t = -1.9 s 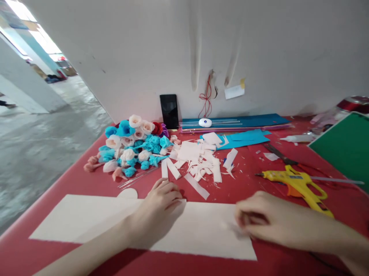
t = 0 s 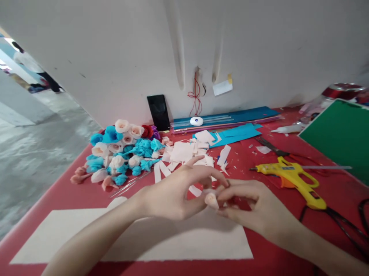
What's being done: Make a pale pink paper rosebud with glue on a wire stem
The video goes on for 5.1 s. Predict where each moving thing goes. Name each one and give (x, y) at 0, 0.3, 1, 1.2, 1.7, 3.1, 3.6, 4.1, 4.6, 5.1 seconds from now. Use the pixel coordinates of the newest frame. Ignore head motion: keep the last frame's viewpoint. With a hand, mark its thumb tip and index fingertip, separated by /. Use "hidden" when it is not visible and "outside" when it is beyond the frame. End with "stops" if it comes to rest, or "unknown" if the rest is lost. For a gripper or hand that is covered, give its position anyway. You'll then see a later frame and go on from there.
pale pink paper rosebud on wire stem: (212, 201) (237, 196) (228, 192) (229, 190) (225, 190) (223, 182) (224, 182) (227, 179) (225, 184) (223, 186)
pale pink paper petal: (208, 192) (226, 181) (221, 185) (222, 186) (219, 186) hidden hidden hidden hidden hidden
left hand: (212, 199)/(228, 190) (225, 195)/(235, 178) (221, 191)/(239, 189) (224, 194)/(240, 187) (225, 198)/(236, 189) (223, 188)/(235, 189) (223, 186)/(236, 190) (214, 179)/(231, 172) (220, 191)/(231, 186) (222, 195)/(231, 190)
right hand: (212, 205)/(213, 211) (229, 193)/(227, 196) (218, 195)/(222, 200) (218, 194)/(220, 198) (218, 193)/(221, 199) (221, 193)/(215, 190) (220, 193)/(217, 193) (221, 191)/(223, 201) (225, 196)/(224, 206) (221, 198)/(224, 210)

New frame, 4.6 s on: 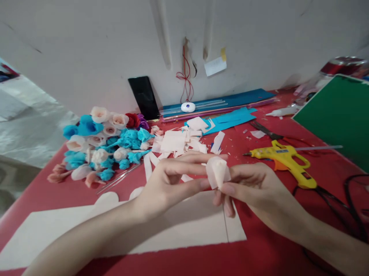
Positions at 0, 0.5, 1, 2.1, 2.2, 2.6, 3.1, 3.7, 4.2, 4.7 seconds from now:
pale pink paper rosebud on wire stem: (218, 172) (216, 175) (214, 178) (217, 208) (218, 208) (215, 207) (215, 207) hidden hidden hidden
left hand: (212, 181)/(225, 175) (214, 185)/(224, 180) (195, 160)/(208, 143) (210, 205)/(220, 214) (213, 208)/(221, 218) (214, 207)/(223, 217) (210, 212)/(227, 215) (219, 210)/(229, 221) (209, 210)/(221, 225) (211, 211)/(215, 200)
right hand: (217, 187)/(216, 197) (214, 189)/(217, 202) (214, 190)/(219, 206) (222, 219)/(233, 228) (226, 217)/(244, 230) (229, 216)/(245, 230) (231, 217)/(243, 234) (237, 218)/(242, 237) (234, 218)/(235, 234) (235, 221)/(242, 235)

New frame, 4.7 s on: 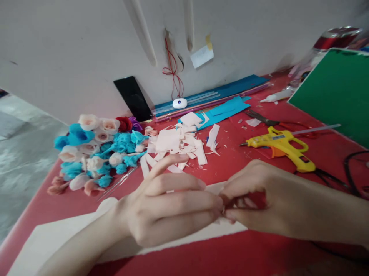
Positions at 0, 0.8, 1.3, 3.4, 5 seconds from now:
yellow hot glue gun: (280, 144) (280, 144) (280, 144) (288, 170) (310, 174)
left hand: (204, 207)/(208, 195) (215, 205)/(225, 216) (196, 193)/(200, 198) (185, 200)/(205, 196) (203, 193)/(204, 202)
right hand: (229, 215)/(236, 229) (227, 216)/(235, 230) (250, 154)/(261, 166) (264, 188)/(290, 192) (277, 189)/(303, 198)

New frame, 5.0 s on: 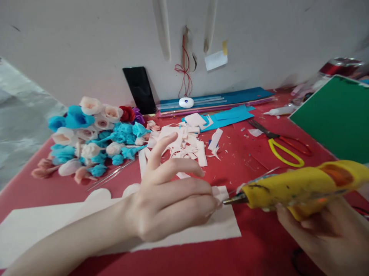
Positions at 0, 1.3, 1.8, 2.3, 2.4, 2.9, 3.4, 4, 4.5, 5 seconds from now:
pale pink paper rosebud on wire stem: (217, 198) (217, 203) (217, 202) (218, 202) (218, 202) (219, 202) (218, 202) (216, 198) (216, 189) (218, 199)
yellow hot glue gun: (308, 189) (309, 194) (310, 191) (308, 194) (308, 192) (313, 190) (310, 189) (314, 179) (283, 149) (288, 155)
left hand: (212, 195)/(213, 204) (214, 193)/(214, 204) (219, 192)/(214, 202) (212, 194)/(213, 205) (211, 192)/(211, 205) (215, 196)/(214, 208) (215, 193)/(215, 204) (207, 189)/(211, 198) (207, 185)/(205, 198) (214, 208)/(211, 208)
right hand: (276, 200)/(301, 211) (277, 204)/(303, 214) (284, 203)/(309, 214) (277, 201)/(301, 207) (278, 200)/(304, 208) (285, 199)/(309, 205) (280, 197)/(307, 205) (283, 192)/(318, 203) (280, 158)/(282, 158) (292, 193)/(291, 185)

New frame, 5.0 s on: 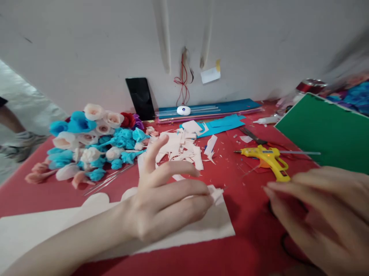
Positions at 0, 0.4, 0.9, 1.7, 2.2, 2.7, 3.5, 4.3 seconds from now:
pale pink paper rosebud on wire stem: (214, 194) (216, 198) (217, 199) (218, 199) (219, 197) (220, 204) (220, 208) (218, 188)
left hand: (211, 201)/(208, 202) (208, 190)/(208, 203) (206, 196)/(210, 207) (210, 200)/(216, 209) (207, 196)/(214, 203) (204, 201)/(206, 216) (208, 207)/(207, 220) (218, 197)/(218, 182)
right hand: (273, 189)/(271, 181) (239, 215)/(231, 219) (242, 215)/(220, 212) (242, 207)/(230, 210) (243, 186)/(233, 190) (224, 210)/(219, 207) (221, 217)/(222, 215) (220, 193)/(217, 194)

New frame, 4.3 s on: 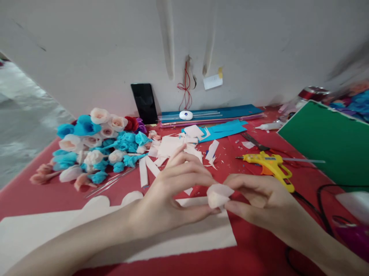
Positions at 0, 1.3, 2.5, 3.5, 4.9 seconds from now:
pale pink paper rosebud on wire stem: (219, 196) (213, 191) (220, 182) (219, 176) (218, 179)
left hand: (219, 205)/(219, 190) (218, 201)/(216, 194) (219, 198)/(218, 191) (207, 184)/(204, 198) (215, 192)/(217, 192)
right hand: (221, 201)/(218, 202) (215, 205)/(221, 207) (219, 192)/(224, 195) (219, 187)/(224, 193) (213, 188)/(222, 189)

